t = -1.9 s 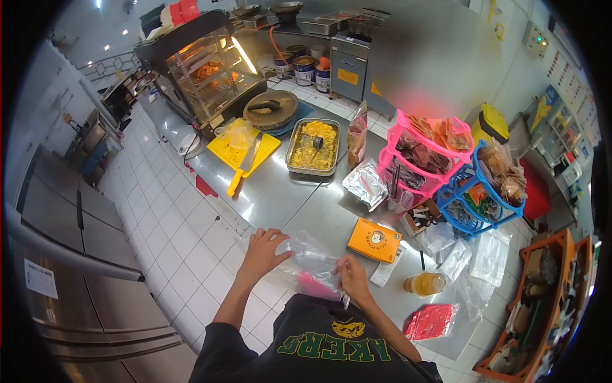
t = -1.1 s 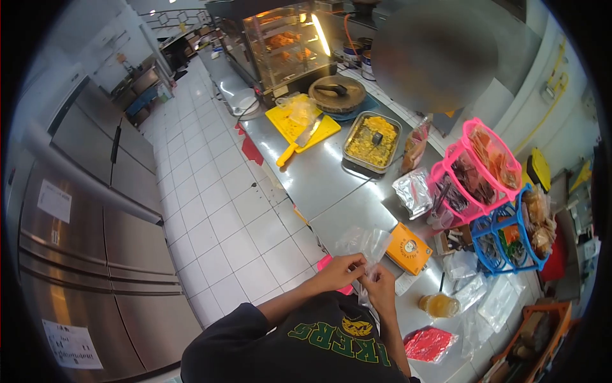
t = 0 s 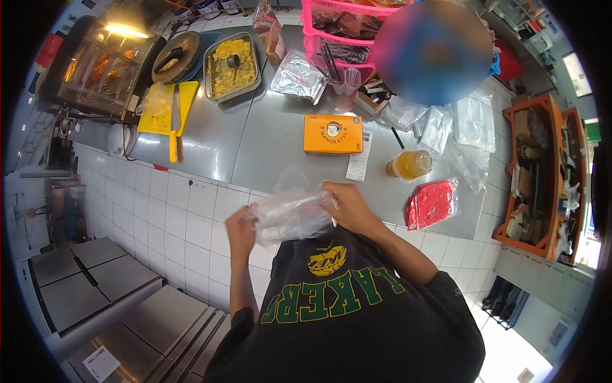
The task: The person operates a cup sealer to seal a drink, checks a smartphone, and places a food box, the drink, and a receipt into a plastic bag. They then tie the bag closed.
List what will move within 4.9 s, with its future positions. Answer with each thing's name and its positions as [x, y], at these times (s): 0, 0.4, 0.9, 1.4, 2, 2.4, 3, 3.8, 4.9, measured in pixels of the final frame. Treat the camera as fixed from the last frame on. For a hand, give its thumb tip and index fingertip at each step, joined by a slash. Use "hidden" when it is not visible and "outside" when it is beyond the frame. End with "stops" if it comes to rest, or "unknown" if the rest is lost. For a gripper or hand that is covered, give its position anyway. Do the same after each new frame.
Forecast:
large clear plastic bag: [290, 213] [302, 186] [311, 191] [306, 190] [301, 189] [262, 205] [291, 184] [303, 156] [291, 168]
orange food box: [334, 134] [334, 134] [334, 134] [334, 134] [334, 134] [334, 134] [313, 116] [306, 160] [294, 169]
left hand: [256, 212]/[257, 214] [256, 198]/[252, 208] [287, 190]/[284, 187] [251, 203]/[250, 181] [299, 240]/[311, 223] [224, 201]/[215, 199] [240, 191]/[243, 184] [274, 175]/[262, 145] [248, 205]/[230, 161]
right hand: [320, 198]/[330, 193] [350, 166]/[351, 162] [323, 176]/[333, 175] [353, 151]/[372, 163] [288, 160]/[289, 136] [294, 205]/[280, 190] [320, 139]/[298, 103] [300, 181]/[269, 162] [311, 182]/[295, 143]

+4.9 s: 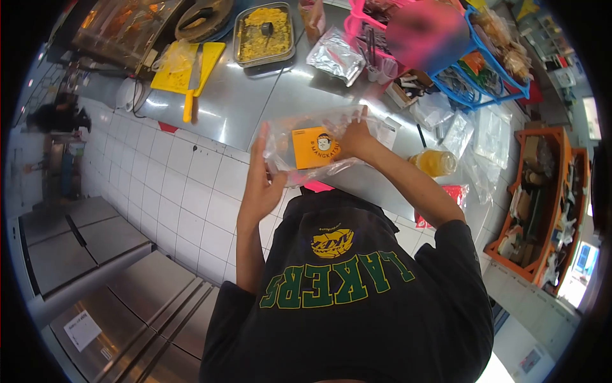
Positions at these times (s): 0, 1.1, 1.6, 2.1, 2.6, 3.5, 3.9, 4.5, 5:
large clear plastic bag: [320, 146] [321, 140] [321, 140] [321, 140] [321, 140] [321, 145] [332, 145] [363, 143] [345, 146]
white paper receipt: [386, 136] [384, 144] [407, 157] [399, 131] [357, 121] [313, 145] [318, 145] [327, 141] [327, 141]
left hand: [276, 176]/[265, 126] [325, 191]/[316, 182] [408, 150]/[417, 150] [406, 120]/[421, 110] [355, 100]/[380, 94] [330, 160]/[338, 147] [349, 160]/[350, 147] [353, 147]/[344, 117] [303, 166]/[288, 143]
right hand: [335, 163]/[324, 121] [378, 167]/[379, 165] [403, 178]/[404, 177] [395, 183]/[390, 178] [384, 165]/[366, 173] [340, 139]/[341, 125] [350, 139]/[353, 122] [439, 104]/[440, 105] [456, 97]/[456, 95]

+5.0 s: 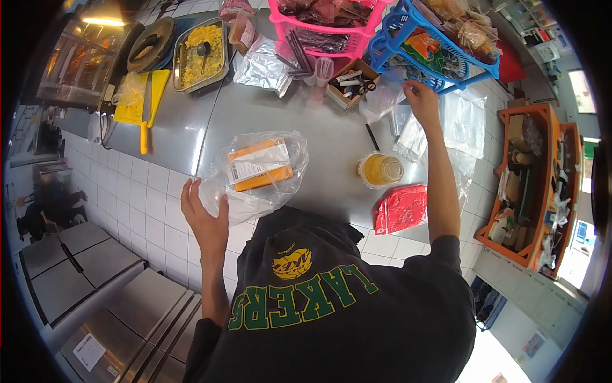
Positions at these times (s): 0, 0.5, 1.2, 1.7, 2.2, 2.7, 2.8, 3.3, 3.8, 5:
large clear plastic bag: [256, 174] [248, 182] [229, 192] [217, 204] [202, 207] [203, 206] [206, 205] [199, 205] [193, 210] [250, 163]
small clear plastic bag: [383, 96] [426, 54] hidden hidden hidden hidden hidden hidden hidden hidden
wrapped black chopsticks: hidden hidden hidden hidden hidden hidden hidden [328, 23] [226, 153] [250, 139]
left hand: [221, 198]/[201, 180] [231, 202]/[206, 186] [206, 208]/[201, 198] [203, 205]/[185, 184] [187, 189]/[174, 166] [191, 200]/[180, 173] [194, 201]/[182, 174] [194, 202]/[172, 162] [192, 198]/[178, 153] [241, 170]/[234, 142]
right hand: [404, 89]/[404, 86] [420, 100]/[428, 98] [265, 193]/[261, 191] [295, 38]/[297, 33] [301, 40]/[300, 26] [311, 45]/[314, 35] [312, 45]/[313, 38] outside [241, 152]/[226, 152] [266, 137]/[260, 128]

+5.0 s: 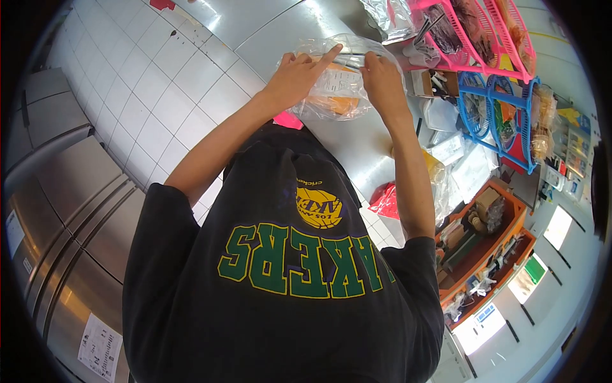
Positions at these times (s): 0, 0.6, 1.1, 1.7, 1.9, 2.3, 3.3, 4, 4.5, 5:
large clear plastic bag: [339, 80] [336, 87] [340, 90] [339, 92] [336, 92] [330, 88] [324, 98] [332, 93] [340, 85] [340, 82]
wrapped black chopsticks: [348, 57] [356, 70] [356, 71] [358, 74] [354, 71] stops
left hand: [311, 78]/[338, 48] [323, 85]/[344, 51] [320, 91]/[342, 55] [325, 91]/[345, 55] [316, 80]/[339, 51] [280, 72]/[301, 34] [319, 105]/[327, 74] [320, 101]/[333, 69] [311, 99]/[324, 63] [311, 83]/[321, 51]
right hand: [366, 68]/[365, 57] [367, 115]/[374, 89] [358, 112]/[362, 86] [345, 110]/[357, 85] [345, 110]/[361, 86] [343, 111]/[342, 81] [357, 126]/[365, 95] [375, 127]/[386, 82] [338, 57]/[345, 60] [346, 70]/[364, 77]

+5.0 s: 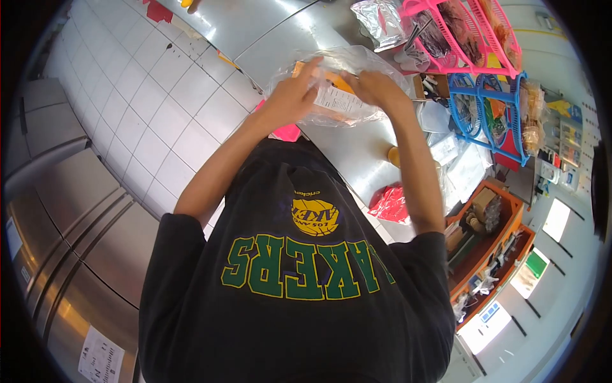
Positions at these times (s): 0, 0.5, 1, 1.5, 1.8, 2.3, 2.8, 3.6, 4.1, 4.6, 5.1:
large clear plastic bag: [337, 88] [342, 80] [331, 82] [325, 83] [325, 84] [323, 83] [321, 83] [324, 100] [335, 81] [352, 91] [339, 99]
orange food box: [329, 93] [321, 92] [321, 92] [321, 92] [321, 92] [321, 92] [321, 92] [321, 92] [321, 92] [321, 92] [344, 98]
white paper receipt: [334, 99] [319, 83] [319, 83] [319, 83] [319, 83] [319, 83] [319, 83] [319, 83] [319, 83] [319, 83] hidden
left hand: [310, 89]/[318, 59] [315, 57]/[344, 39] [340, 67]/[363, 59] [320, 59]/[344, 52] [319, 63]/[345, 54] [323, 64]/[349, 52] [316, 62]/[341, 50] [381, 99]/[400, 99] [391, 108]/[399, 100] [353, 76]/[363, 56] [353, 106]/[355, 84]
right hand: [341, 76]/[359, 83] [396, 99]/[392, 85] [320, 85]/[315, 75] [312, 84]/[306, 73] [304, 91]/[293, 76] [297, 87]/[287, 67] [293, 93]/[286, 70] [298, 95]/[289, 80] [377, 126]/[374, 105] [394, 91]/[400, 71] [269, 133]/[262, 122]

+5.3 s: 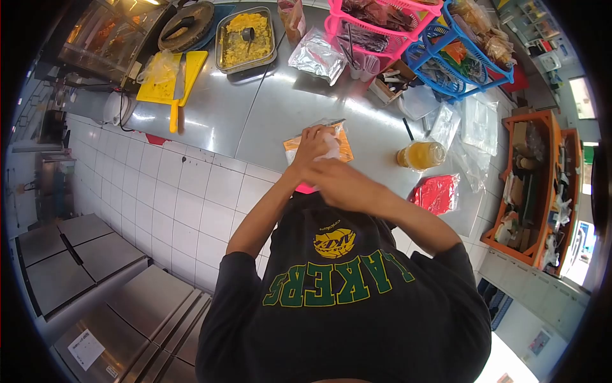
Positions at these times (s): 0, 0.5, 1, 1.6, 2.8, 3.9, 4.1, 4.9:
large clear plastic bag: [320, 147] [345, 136] [342, 153] [307, 133] [303, 132] [300, 133] stops
orange food box: [319, 146] [334, 148] [335, 160] [301, 139] stops
white paper receipt: hidden hidden [327, 141] hidden [306, 135] hidden hidden hidden
left hand: [336, 152]/[335, 138] [329, 124]/[330, 107] [327, 136]/[315, 139] [302, 146]/[295, 130] [307, 139]/[303, 136] [300, 146]/[296, 132] [299, 137]/[295, 136] [298, 139]/[296, 140]
right hand: [320, 190]/[308, 182] [471, 128]/[483, 103] [339, 160]/[317, 159] [359, 90]/[359, 93] [370, 58]/[371, 54] [310, 136]/[309, 130] [308, 144]/[307, 143] [308, 142]/[308, 140]

